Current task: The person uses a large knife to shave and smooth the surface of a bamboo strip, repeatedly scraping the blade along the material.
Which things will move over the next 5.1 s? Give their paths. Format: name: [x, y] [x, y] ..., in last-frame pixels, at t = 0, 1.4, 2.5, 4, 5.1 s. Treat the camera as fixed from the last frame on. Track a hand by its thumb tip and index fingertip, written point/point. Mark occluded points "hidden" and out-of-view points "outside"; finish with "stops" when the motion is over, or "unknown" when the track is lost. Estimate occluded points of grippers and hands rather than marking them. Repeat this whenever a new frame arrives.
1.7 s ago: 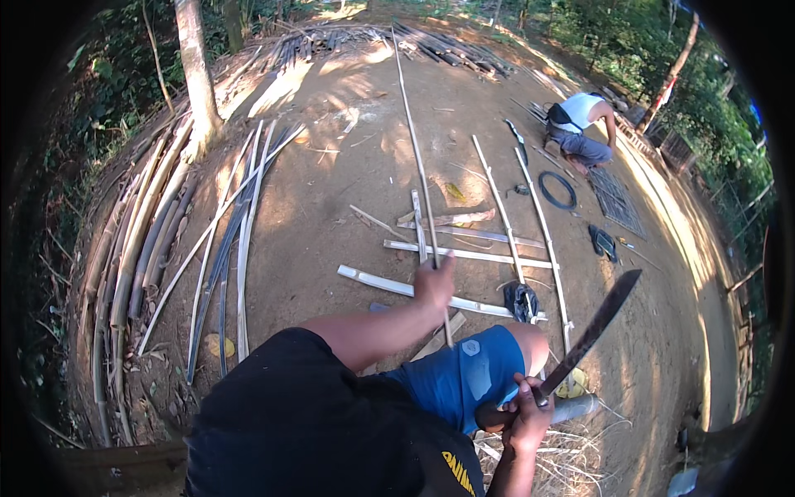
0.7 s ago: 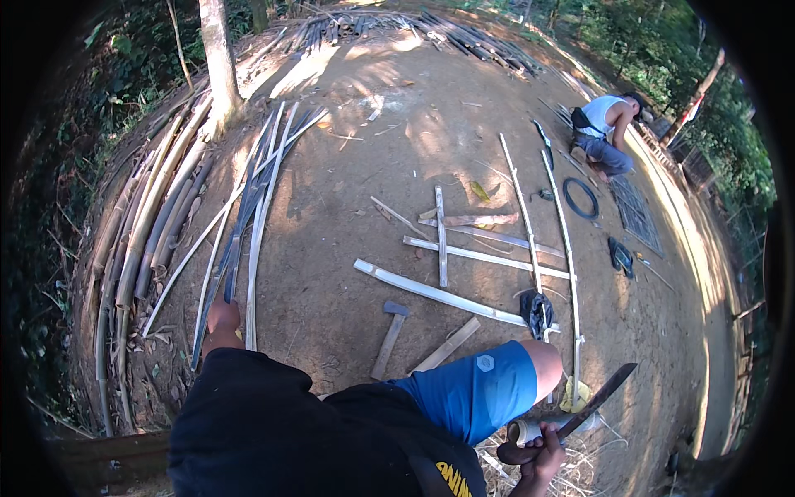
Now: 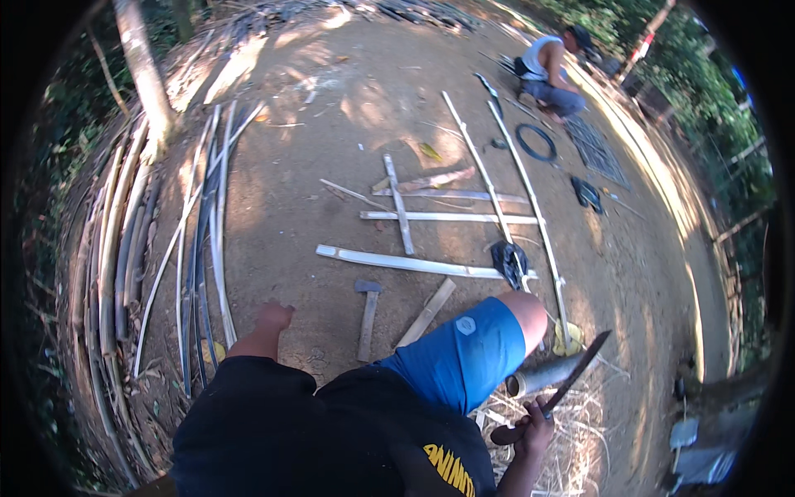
large machete knife: [565, 388] [558, 482] [560, 429] [528, 455] [525, 462]
left hand: [295, 303]/[281, 299] outside outside outside outside
right hand: [535, 405]/[538, 397] outside/[551, 485] [543, 448]/[553, 441] [517, 460]/[527, 456] [510, 474]/[524, 467]

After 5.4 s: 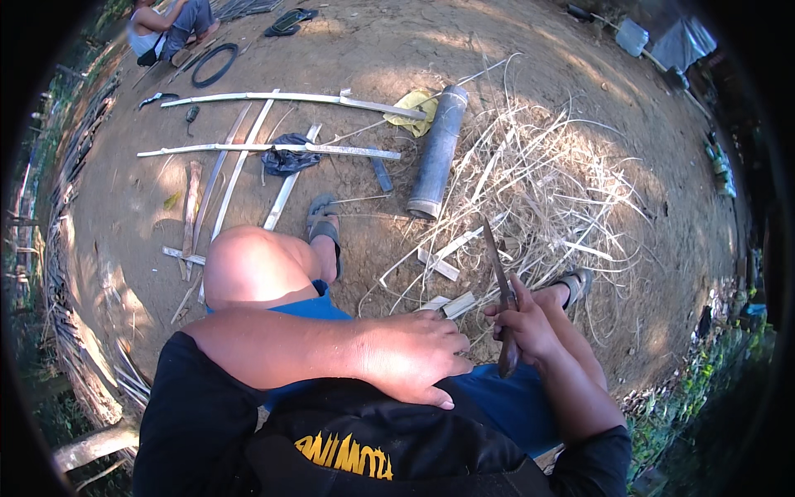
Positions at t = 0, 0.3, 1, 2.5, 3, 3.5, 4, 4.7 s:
large machete knife: [503, 282] [503, 284] [546, 276] [552, 260] [539, 260] [525, 264] [520, 257] [516, 263]
thick dark bamboo tube: [439, 152] [439, 152] [439, 152] [455, 150] [453, 155] stops
left hand: [443, 403]/[466, 366] [443, 392]/[462, 356] [429, 230]/[414, 211] [442, 216]/[434, 198] [436, 219]/[407, 204] [419, 192]/[398, 192] [381, 156]/[379, 169] [382, 154]/[363, 165]
right hand: [501, 318]/[514, 279] [501, 318]/[516, 281] [540, 311]/[556, 277] [552, 293]/[561, 265] [538, 293]/[551, 263] [523, 296]/[538, 265] [523, 288]/[537, 265] [522, 300]/[530, 271]

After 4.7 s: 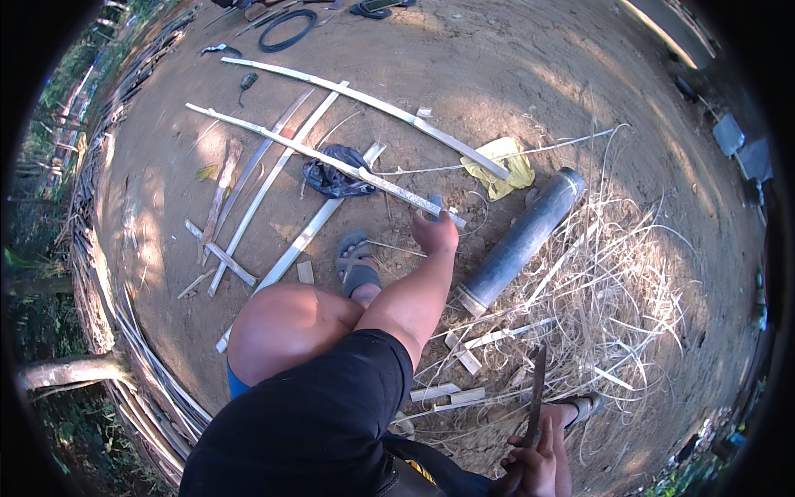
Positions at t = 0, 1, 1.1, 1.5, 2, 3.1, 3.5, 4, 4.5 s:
large machete knife: [535, 410] [539, 395] [542, 393] [577, 395] [599, 441] outside outside outside [624, 489]
long pale bamboo strip with nodes: [375, 103] [395, 110] [392, 110] [351, 103] [279, 246] [349, 388] [291, 412] [106, 191] [89, 404]
left hand: [443, 208]/[418, 211] [469, 147]/[472, 156] [468, 146]/[472, 154] [456, 142]/[458, 150] [532, 347]/[529, 355] [385, 220]/[422, 225] [331, 221]/[414, 199] unknown
right hand: [520, 454]/[545, 419] [524, 455]/[546, 421] [530, 453]/[552, 417] [549, 454]/[577, 415] [569, 450]/[564, 442] outside outside outside/[612, 495] [621, 480]/[618, 478]

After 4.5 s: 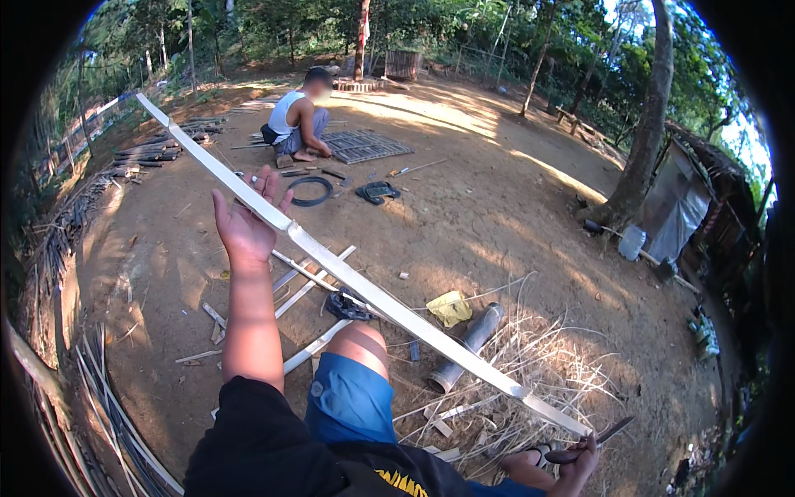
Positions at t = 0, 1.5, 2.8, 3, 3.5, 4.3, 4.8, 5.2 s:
large machete knife: [601, 439] [561, 432] [501, 406] [500, 406] [493, 404] [506, 414] [496, 417] [495, 417]
long pale bamboo strip with nodes: [348, 276] [385, 231] [388, 220] [387, 222] [400, 247] [429, 269] stops
left hand: [212, 189]/[253, 172] [405, 233]/[419, 241] [418, 227]/[429, 241] [415, 228]/[427, 241] [396, 223]/[408, 235] [395, 217]/[406, 224] [393, 218]/[402, 224] [396, 220]/[407, 228]
right hand: [593, 434]/[590, 435] [545, 437]/[546, 436] [494, 423]/[502, 410] [493, 426]/[501, 410] [487, 421]/[497, 408] [492, 422]/[506, 413] [481, 432]/[498, 418] [480, 435]/[495, 420]

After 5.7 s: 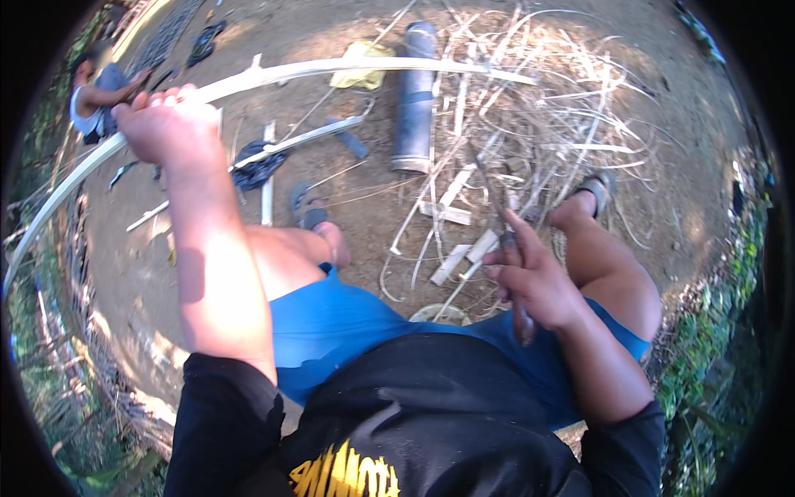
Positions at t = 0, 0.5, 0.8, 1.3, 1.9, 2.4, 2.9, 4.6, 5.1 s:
large machete knife: [501, 221] [521, 215] [519, 216] [518, 212] [520, 223] [519, 207] [522, 208] [446, 258] [482, 216]
long pale bamboo strip with nodes: [193, 99] [181, 125] [182, 123] [179, 127] [199, 116] [224, 105] [215, 105] [106, 189] [113, 172]
left hand: [124, 108]/[146, 98] [121, 134]/[147, 120] [122, 135]/[148, 119] [122, 135]/[149, 120] [119, 132]/[146, 118] [132, 127]/[157, 112] [125, 131]/[150, 112] [68, 265]/[76, 224] [66, 246]/[77, 209]
right hand: [500, 275]/[508, 217] [519, 266]/[529, 215] [518, 266]/[527, 215] [517, 265]/[528, 212] [508, 259]/[522, 207] [503, 251]/[522, 202] [507, 248]/[527, 204] [467, 286]/[474, 268] [505, 228]/[501, 212]

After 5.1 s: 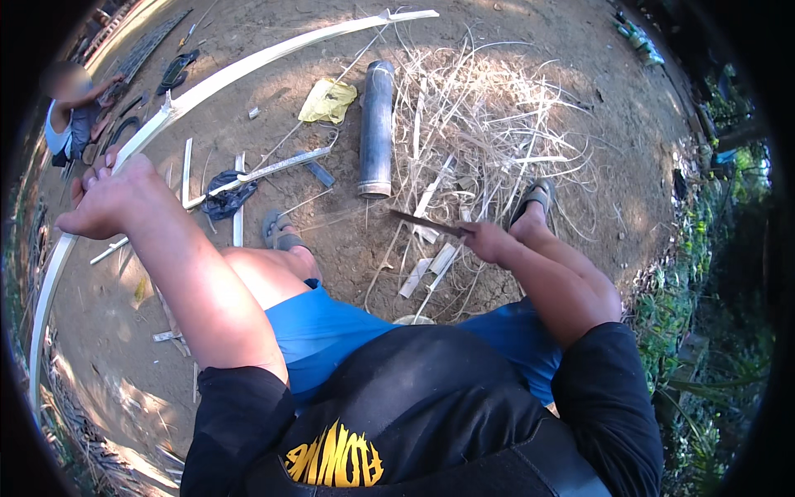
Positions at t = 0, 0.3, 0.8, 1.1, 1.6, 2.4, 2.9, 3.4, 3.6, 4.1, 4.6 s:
large machete knife: [445, 229] [519, 160] [463, 214] [437, 270] [516, 227] [528, 224] [510, 197] [523, 150] [480, 156] [338, 114] [335, 118]
long pale bamboo strip with nodes: [124, 157] [133, 156] [133, 148] [139, 142] [141, 140] [142, 127] [133, 110] [141, 103] [129, 112] [199, 150] [236, 186]
pile of bamboo shavings: [478, 124] [501, 107] [518, 114] stops
short flat bamboo offcut: [424, 231] [421, 213] [421, 213] [421, 213] hidden hidden hidden hidden hidden hidden hidden
short flat bamboo offcut: [415, 277] [415, 277] [415, 277] [415, 277] [415, 277] [495, 222] [509, 226] stops
left hand: [62, 224]/[81, 186] [60, 219]/[84, 185] [62, 207]/[87, 173] [62, 206]/[88, 168] [64, 203]/[95, 159] [44, 175]/[108, 94] unknown
right hand: [466, 236]/[460, 225] [527, 175]/[526, 165] [485, 229]/[481, 214] [464, 277]/[458, 260] [527, 249]/[527, 231] [541, 243]/[541, 228] [524, 220]/[520, 231] [494, 212]/[502, 196] [457, 216]/[464, 211] [350, 221]/[366, 209] [363, 240]/[373, 225]

